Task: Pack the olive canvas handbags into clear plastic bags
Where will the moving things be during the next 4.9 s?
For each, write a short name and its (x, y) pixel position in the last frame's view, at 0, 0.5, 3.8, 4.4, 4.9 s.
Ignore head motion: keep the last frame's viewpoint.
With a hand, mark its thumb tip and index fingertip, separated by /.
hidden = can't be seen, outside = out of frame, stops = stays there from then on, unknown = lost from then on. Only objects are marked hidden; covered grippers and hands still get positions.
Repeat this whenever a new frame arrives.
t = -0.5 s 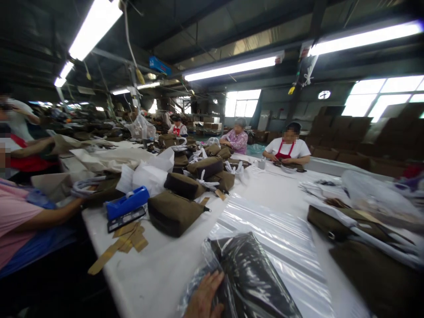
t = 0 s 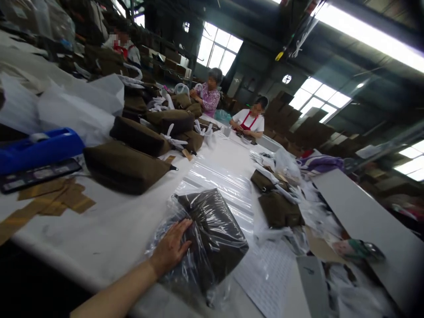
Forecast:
olive canvas handbag with wrapped handles: (126, 167) (126, 167) (118, 163) (92, 144) (196, 242)
left hand: (187, 244)/(189, 224) (187, 243)/(190, 223) (178, 171)/(174, 166) (123, 111)/(124, 104) (167, 207)/(167, 202)

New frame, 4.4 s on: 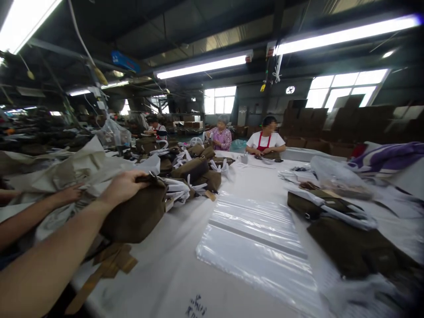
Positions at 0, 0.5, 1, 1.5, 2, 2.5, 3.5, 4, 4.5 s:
olive canvas handbag with wrapped handles: (136, 210) (231, 304) (227, 307) (221, 290) (220, 286) (233, 296) (235, 293) (220, 305) (234, 291)
left hand: (149, 184)/(149, 179) (188, 258)/(190, 251) (183, 279)/(186, 269) (189, 248)/(193, 237) (185, 240)/(185, 234) (238, 298)/(239, 280) (216, 245)/(217, 245) (235, 281)/(233, 282) (229, 287)/(232, 249)

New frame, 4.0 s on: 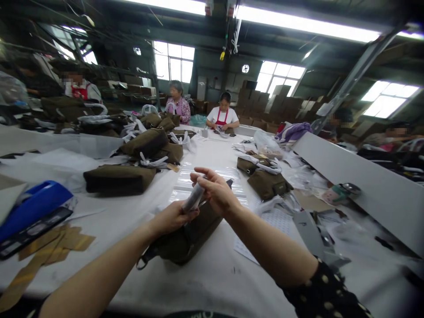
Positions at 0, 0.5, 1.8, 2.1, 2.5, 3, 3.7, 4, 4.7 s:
olive canvas handbag with wrapped handles: (189, 231) (200, 221) (202, 244) (203, 255) (209, 237) (210, 236) (209, 241) (205, 238) (203, 235)
left hand: (199, 213)/(197, 216) (195, 219)/(196, 196) (179, 231)/(177, 216) (175, 257)/(171, 235) (215, 225)/(218, 220) (215, 220)/(213, 226) (220, 219)/(219, 219) (207, 207)/(205, 208) (193, 233)/(194, 212)
right hand: (196, 179)/(195, 171) (206, 183)/(209, 169) (228, 237)/(231, 228) (231, 262)/(236, 253) (237, 239)/(238, 233) (244, 244)/(242, 238) (243, 243)/(242, 241) (219, 229)/(216, 212) (220, 224)/(216, 213)

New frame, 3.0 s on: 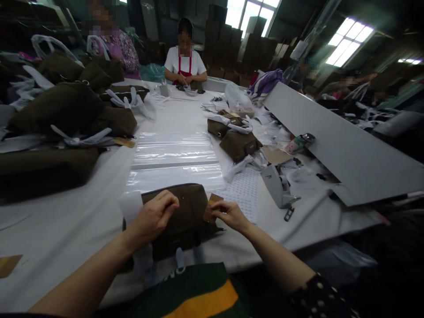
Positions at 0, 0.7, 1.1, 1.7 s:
left hand: (175, 205)/(174, 212) (186, 198)/(185, 197) (163, 191)/(162, 193) (150, 225)/(147, 200)
right hand: (213, 215)/(211, 210) (211, 217)/(210, 216) (186, 207)/(181, 191) (188, 201)/(181, 191)

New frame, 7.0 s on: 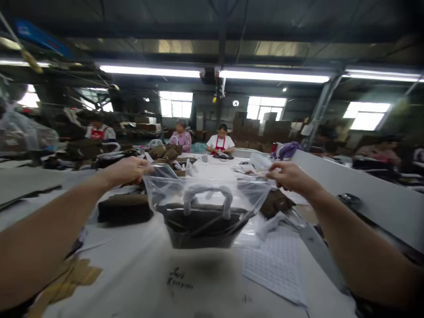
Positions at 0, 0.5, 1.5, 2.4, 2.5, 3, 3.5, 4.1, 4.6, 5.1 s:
olive canvas handbag with wrapped handles: (204, 224) (203, 245) (212, 209) (211, 232) (210, 229) (214, 223) stops
clear plastic bag: (207, 203) (202, 217) (212, 205) (210, 262) (211, 251) (208, 238) stops
white sheet of small stickers: (273, 269) (273, 269) (273, 269) (273, 269) (273, 265) (276, 285) (276, 293) (279, 291) stops
left hand: (154, 172)/(149, 176) (156, 178)/(151, 180) (172, 200)/(170, 206) (218, 254)/(224, 246) (238, 253)/(245, 249) (262, 247)/(260, 249) (277, 267)/(275, 266) (282, 263)/(284, 266) stops
right hand: (266, 176)/(268, 176) (261, 185)/(265, 186) (251, 202)/(249, 211) (293, 298)/(275, 283) (291, 294)/(282, 274) (308, 304)/(296, 292) (291, 268)/(289, 264) (283, 262)/(283, 260) stops

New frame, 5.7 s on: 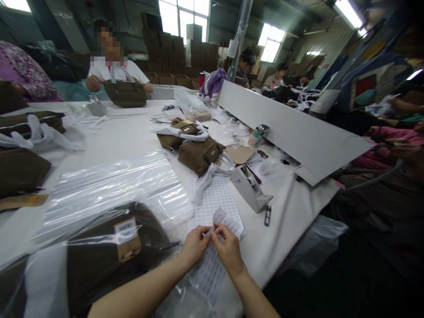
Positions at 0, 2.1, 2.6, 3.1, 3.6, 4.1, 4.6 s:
olive canvas handbag with wrapped handles: (93, 261) hidden hidden (75, 307) outside outside (82, 263)
clear plastic bag: (103, 272) hidden hidden (89, 255) (10, 305) outside (98, 284)
white sheet of small stickers: (211, 262) hidden hidden outside stops

